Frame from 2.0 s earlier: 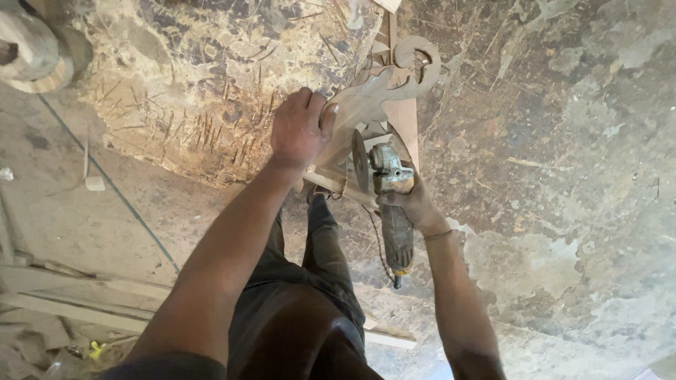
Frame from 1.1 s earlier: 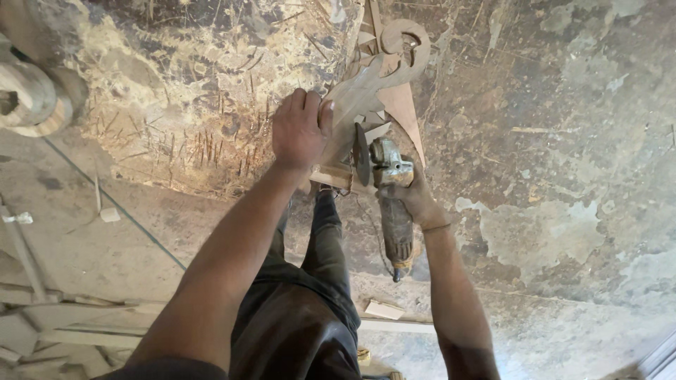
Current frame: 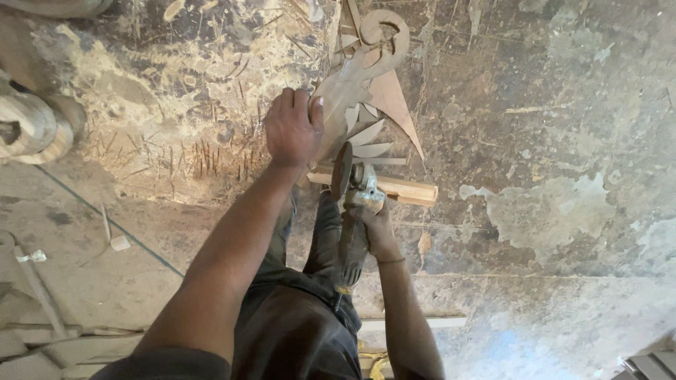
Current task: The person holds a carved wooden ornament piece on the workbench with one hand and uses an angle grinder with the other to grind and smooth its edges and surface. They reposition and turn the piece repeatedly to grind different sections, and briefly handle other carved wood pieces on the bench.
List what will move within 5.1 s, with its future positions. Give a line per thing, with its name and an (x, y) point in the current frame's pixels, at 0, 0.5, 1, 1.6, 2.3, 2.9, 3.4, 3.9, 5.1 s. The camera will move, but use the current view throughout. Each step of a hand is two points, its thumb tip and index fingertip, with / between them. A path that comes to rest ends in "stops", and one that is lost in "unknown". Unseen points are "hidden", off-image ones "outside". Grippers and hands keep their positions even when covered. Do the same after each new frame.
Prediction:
carved wooden scroll ornament: (331, 112) (331, 115) (332, 112) (326, 107) (321, 92) (317, 104) (322, 106) (323, 105) (328, 107)
angle grinder: (357, 216) (354, 214) (348, 215) (363, 230) (414, 219) (412, 192) (403, 176) (397, 187) (365, 227)
left hand: (319, 98)/(306, 98) (323, 92)/(309, 96) (323, 92)/(309, 90) (309, 83)/(303, 85) (313, 79)/(306, 59) (304, 99)/(296, 91) (308, 101)/(299, 100) (309, 104)/(301, 100) (315, 97)/(307, 96)
right hand: (355, 212)/(362, 190) (352, 209)/(355, 191) (346, 208)/(350, 192) (364, 225)/(362, 213) (414, 210)/(411, 197) (404, 194)/(393, 160) (391, 182)/(376, 146) (387, 192)/(376, 154) (360, 222)/(362, 199)

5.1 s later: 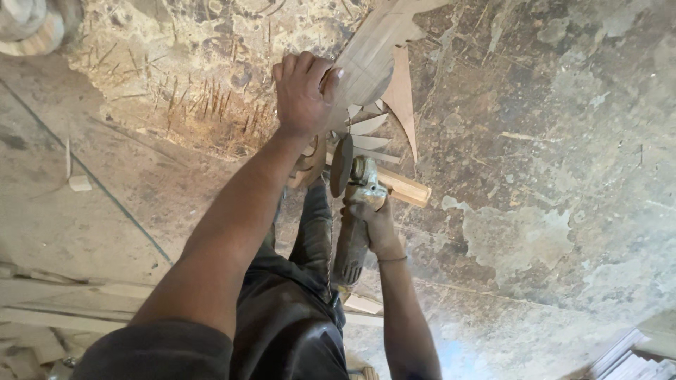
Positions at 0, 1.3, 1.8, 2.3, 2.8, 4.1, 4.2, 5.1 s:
carved wooden scroll ornament: (353, 80) (348, 84) (348, 86) (347, 81) (346, 71) (310, 87) (304, 82) (325, 70)
angle grinder: (358, 213) (400, 184) (410, 165) (406, 165) (422, 207) (473, 239) (471, 242) (424, 309)
left hand: (342, 67)/(334, 64) (327, 84)/(324, 79) (326, 82)/(322, 78) (325, 76)/(322, 76) (323, 68)/(321, 58) (290, 124)/(300, 107) (278, 114)/(281, 104) (361, 60)/(383, 42)
right hand: (354, 207)/(361, 185) (388, 185)/(387, 149) (397, 171)/(390, 131) (392, 168)/(385, 129) (413, 200)/(414, 170) (491, 238)/(488, 220) (488, 240)/(484, 223) (440, 308)/(439, 290)

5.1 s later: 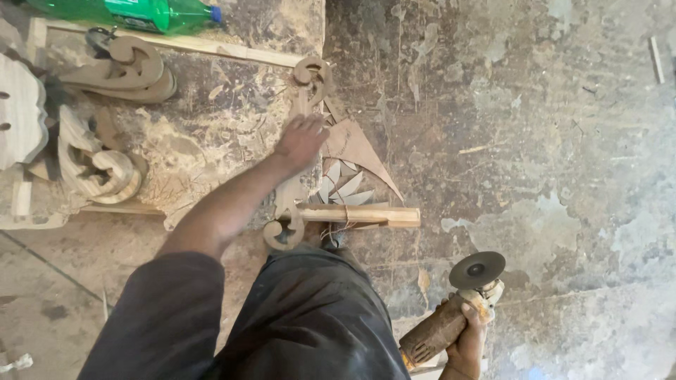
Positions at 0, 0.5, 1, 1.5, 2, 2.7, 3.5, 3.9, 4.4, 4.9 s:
carved wooden scroll ornament: (296, 156) (305, 170) (305, 167) (307, 175) (310, 174) (314, 168) (315, 169) (315, 169) (314, 172) (310, 177)
angle grinder: (454, 315) (447, 262) (393, 217) (379, 204) (372, 216) (351, 248) (340, 255) (339, 245) (376, 229) (384, 205)
left hand: (317, 141)/(327, 126) (314, 166)/(306, 143) (302, 159)/(291, 146) (299, 167)/(293, 158) (301, 164)/(296, 156) (306, 158)/(300, 149) (308, 154)/(301, 148) (306, 154)/(301, 148) (305, 163)/(299, 156) (301, 170)/(295, 165)
right hand: (466, 306)/(458, 292) (450, 255)/(446, 240) (384, 213)/(380, 193) (370, 206)/(360, 181) (364, 213)/(360, 191) (348, 238)/(346, 226) (337, 247)/(338, 230) (338, 236)/(336, 224) (370, 226)/(367, 211) (376, 210)/(366, 182)

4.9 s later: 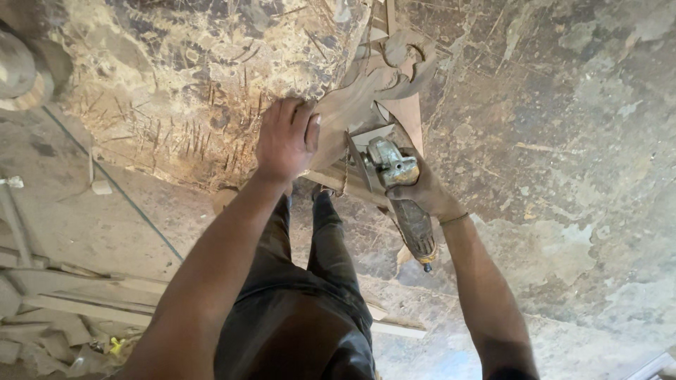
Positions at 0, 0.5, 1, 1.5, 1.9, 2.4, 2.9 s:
carved wooden scroll ornament: (325, 129) (328, 125) (335, 125) (333, 127) (334, 124) (324, 115) (297, 111)
angle grinder: (401, 193) (393, 208) (359, 225) (365, 203) (360, 205) (384, 214) (421, 222)
left hand: (317, 116)/(311, 106) (320, 115)/(314, 103) (325, 112)/(320, 97) (326, 112)/(320, 101) (325, 112)/(319, 98) (321, 109)/(314, 88) (302, 85)/(300, 76)
right hand: (389, 196)/(395, 154) (380, 206)/(391, 165) (361, 210)/(367, 195) (362, 192)/(366, 178) (358, 194)/(364, 179) (382, 203)/(385, 190) (414, 216)/(421, 181)

